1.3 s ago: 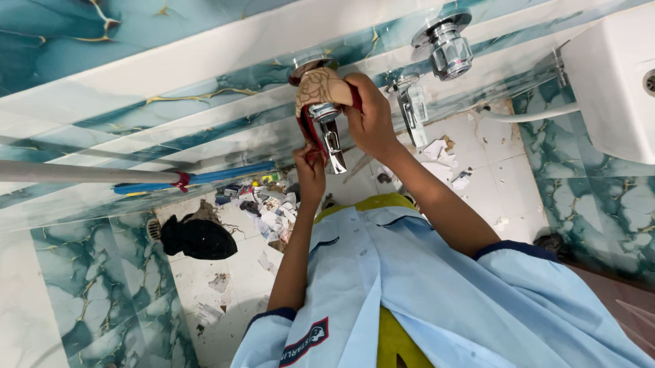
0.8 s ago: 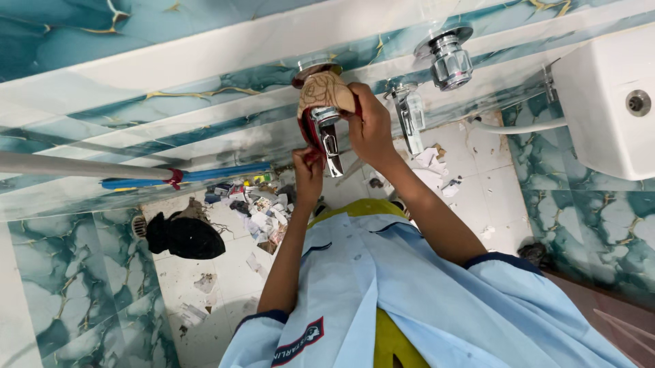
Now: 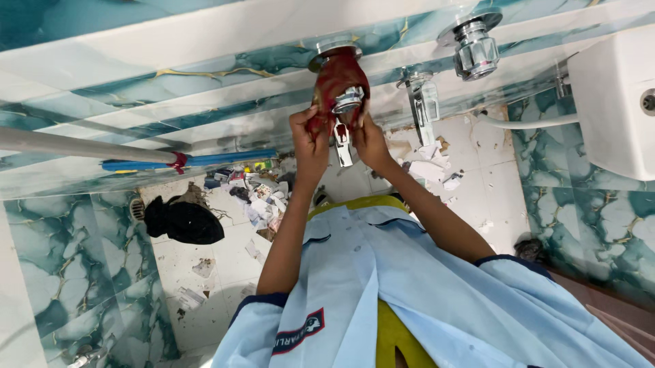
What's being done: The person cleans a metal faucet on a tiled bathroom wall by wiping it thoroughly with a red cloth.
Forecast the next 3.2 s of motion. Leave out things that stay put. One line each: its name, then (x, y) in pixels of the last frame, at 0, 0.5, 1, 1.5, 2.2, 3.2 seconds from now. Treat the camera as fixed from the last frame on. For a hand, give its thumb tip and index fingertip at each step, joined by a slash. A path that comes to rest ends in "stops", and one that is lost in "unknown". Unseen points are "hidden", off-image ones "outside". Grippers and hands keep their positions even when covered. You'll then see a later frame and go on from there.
left hand: (323, 132)/(316, 118) (320, 128)/(311, 112) (318, 123)/(305, 112) (315, 121)/(303, 109) (316, 144)/(310, 126) (311, 165)/(307, 151)
right hand: (358, 123)/(353, 108) (354, 121)/(350, 114) (352, 116)/(348, 112) (351, 116)/(349, 114) (357, 100)/(353, 95) (369, 118)/(362, 105)

